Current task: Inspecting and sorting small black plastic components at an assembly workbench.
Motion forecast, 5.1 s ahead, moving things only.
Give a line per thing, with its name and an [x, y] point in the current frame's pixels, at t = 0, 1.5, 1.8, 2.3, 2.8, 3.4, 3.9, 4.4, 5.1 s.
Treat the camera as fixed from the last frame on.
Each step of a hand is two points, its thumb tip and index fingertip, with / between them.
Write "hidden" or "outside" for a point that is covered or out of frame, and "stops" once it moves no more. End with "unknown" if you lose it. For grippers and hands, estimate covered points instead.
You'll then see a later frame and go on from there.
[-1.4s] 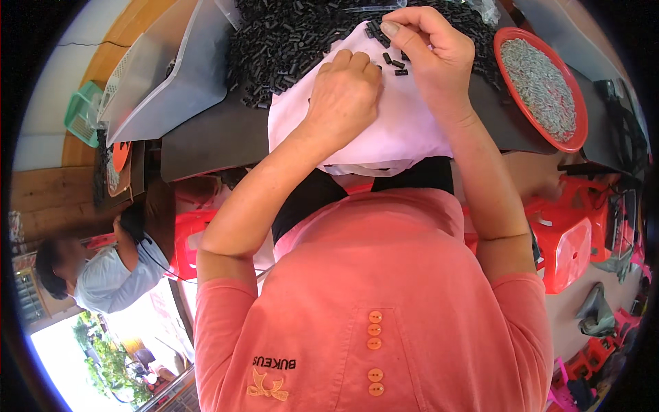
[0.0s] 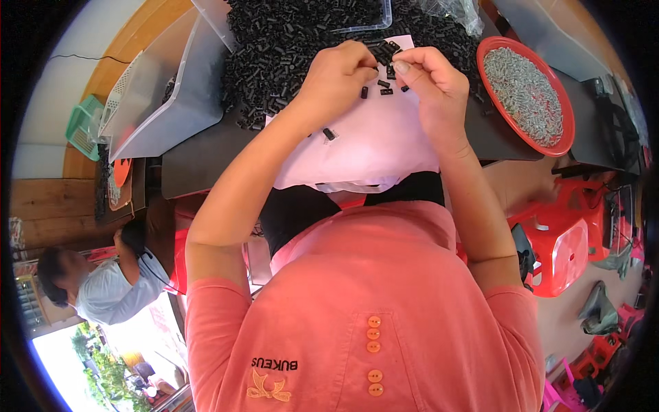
left hand: [368, 73]/[371, 66] [284, 121]/[290, 111] [285, 123]/[289, 112] [277, 123]/[281, 112] [294, 131]/[297, 120] stops
right hand: [400, 67]/[398, 62] [378, 73]/[374, 67] [348, 74]/[343, 72] [333, 95]/[324, 93] [322, 67]/[313, 54] [326, 60]/[324, 56] stops

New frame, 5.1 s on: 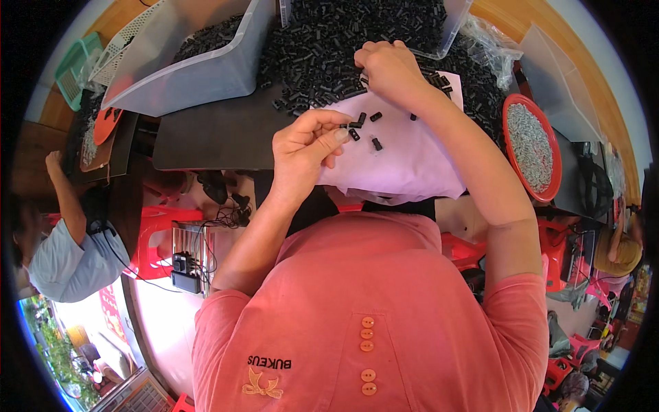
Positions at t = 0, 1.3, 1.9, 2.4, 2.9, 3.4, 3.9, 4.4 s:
black plastic clip half: [344, 126] [342, 125] [344, 119] [349, 109] [350, 114] [353, 116] [357, 126] [354, 127]
black plastic clip half: hidden [386, 99] [380, 99] [358, 103] [356, 108] [356, 111] hidden hidden
left hand: [343, 132]/[348, 121] [341, 129]/[345, 120] [344, 127]/[347, 114] [351, 116]/[349, 102] [350, 118]/[345, 100] [352, 121]/[346, 109] [354, 132]/[343, 130] [349, 131]/[336, 127]
right hand: [371, 70]/[367, 67] [403, 85]/[398, 76] [387, 103]/[388, 101] [366, 100]/[360, 99] [367, 104]/[360, 98] [362, 109]/[357, 101] [362, 115]/[351, 101] [355, 119]/[349, 106]

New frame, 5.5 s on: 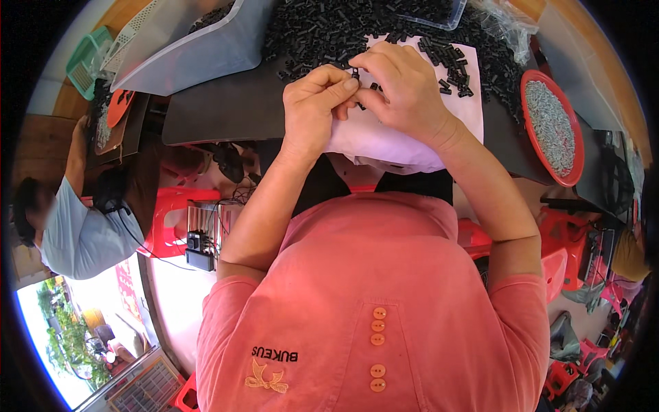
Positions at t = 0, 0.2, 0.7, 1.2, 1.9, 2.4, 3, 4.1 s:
black plastic clip half: [383, 85] [383, 85] [383, 85] [383, 85] [383, 85] [383, 85] hidden [355, 90]
left hand: [351, 79]/[356, 87] [353, 81]/[356, 88] [353, 88]/[355, 95] [356, 84]/[360, 90] [353, 84]/[355, 91] outside [373, 71]/[372, 67] [357, 95]/[358, 85]
right hand: [364, 87]/[361, 66] [358, 90]/[362, 73] [353, 100]/[366, 87] [356, 92]/[366, 76] [356, 93]/[358, 72] [430, 27]/[441, 21] [410, 59]/[410, 46] [398, 118]/[395, 114]

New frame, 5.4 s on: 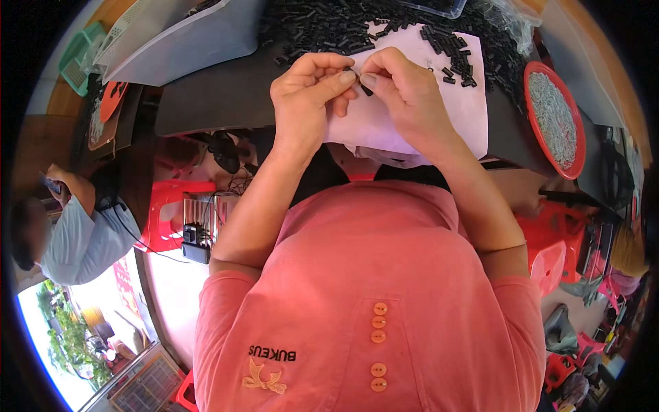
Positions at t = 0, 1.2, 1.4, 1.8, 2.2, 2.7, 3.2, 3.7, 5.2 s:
black plastic clip half: [349, 69] [346, 72] [349, 70] [359, 59] [355, 78] [359, 84] [358, 79] stops
black plastic clip half: hidden hidden hidden hidden hidden hidden [375, 29] [359, 63] [360, 71]
left hand: [349, 74]/[349, 65] [341, 74]/[339, 68] [339, 73]/[340, 71] [352, 57]/[356, 60] [350, 78]/[356, 74] [357, 88]/[362, 80] [357, 85]/[362, 79] [353, 81]/[356, 73] [353, 81]/[354, 79]
right hand: [371, 77]/[371, 72] [366, 75]/[359, 63] [366, 75]/[355, 66] [377, 62]/[363, 50] [430, 54]/[423, 46] [381, 34]/[376, 30] [384, 32]/[384, 28] [366, 64]/[362, 61] [370, 87]/[366, 62]

